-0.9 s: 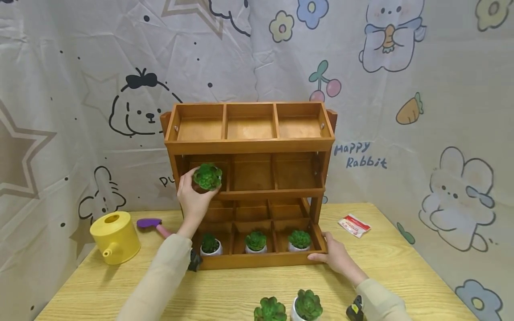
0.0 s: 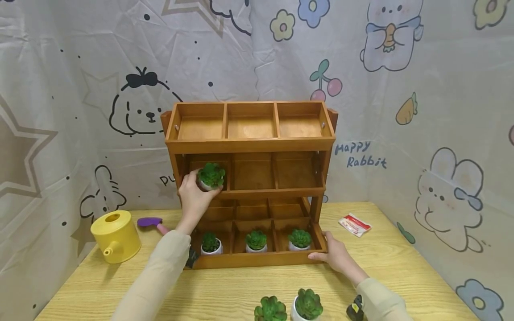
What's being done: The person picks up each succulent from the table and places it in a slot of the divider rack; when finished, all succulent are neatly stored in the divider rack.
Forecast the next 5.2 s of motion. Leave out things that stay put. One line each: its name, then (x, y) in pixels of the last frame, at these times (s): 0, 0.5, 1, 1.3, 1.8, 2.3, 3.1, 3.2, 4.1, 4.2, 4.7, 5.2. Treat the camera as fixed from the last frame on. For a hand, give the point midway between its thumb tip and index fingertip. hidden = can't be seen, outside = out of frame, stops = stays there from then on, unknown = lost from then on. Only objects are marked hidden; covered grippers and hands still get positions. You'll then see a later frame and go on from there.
left hand: (213, 178) (213, 179) (213, 178) (212, 179) (211, 180) (211, 180) (216, 179) (221, 184) (279, 300) (279, 304) (278, 308) (276, 312)

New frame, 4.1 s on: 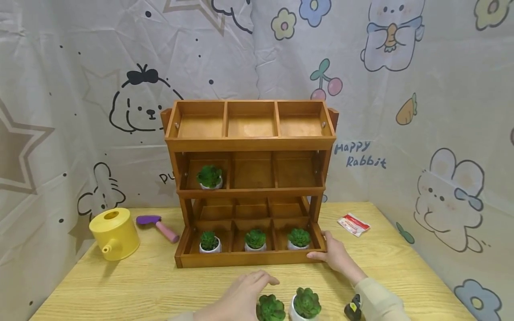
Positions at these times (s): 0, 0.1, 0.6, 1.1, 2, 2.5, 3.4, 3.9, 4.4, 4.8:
green succulent in white pot: (271, 309) (271, 309) (272, 310) (271, 311) (270, 309) (269, 294) (262, 204) (262, 181) (258, 174) (257, 174)
left hand: (278, 298) (278, 302) (277, 307) (275, 311) (272, 308) (272, 290) (263, 202) (262, 180) (258, 174) (257, 173)

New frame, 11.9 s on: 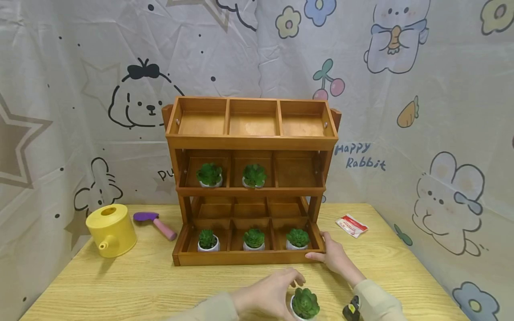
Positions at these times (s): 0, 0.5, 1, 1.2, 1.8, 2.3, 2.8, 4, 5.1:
green succulent in white pot: (304, 305) (304, 305) (304, 306) (303, 305) (298, 286) (299, 253) (301, 223) (295, 180) (299, 175)
left hand: (302, 297) (302, 301) (303, 303) (302, 303) (298, 284) (300, 252) (302, 222) (297, 179) (299, 174)

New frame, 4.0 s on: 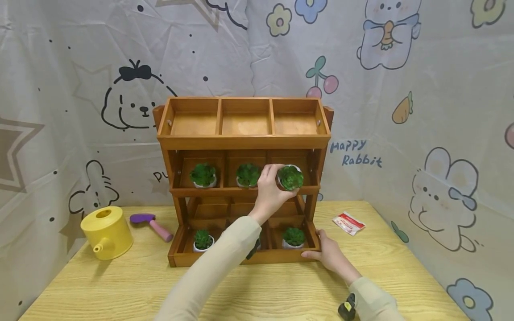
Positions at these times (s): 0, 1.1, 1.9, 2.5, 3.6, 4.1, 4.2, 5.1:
green succulent in white pot: (290, 178) (294, 174) stops

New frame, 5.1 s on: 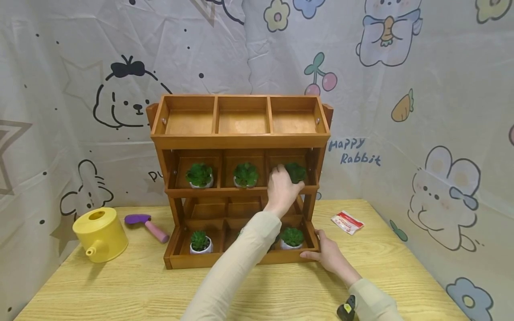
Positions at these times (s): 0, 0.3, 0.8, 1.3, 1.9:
left hand: (292, 175) (292, 174) (291, 173) (289, 174) (291, 205)

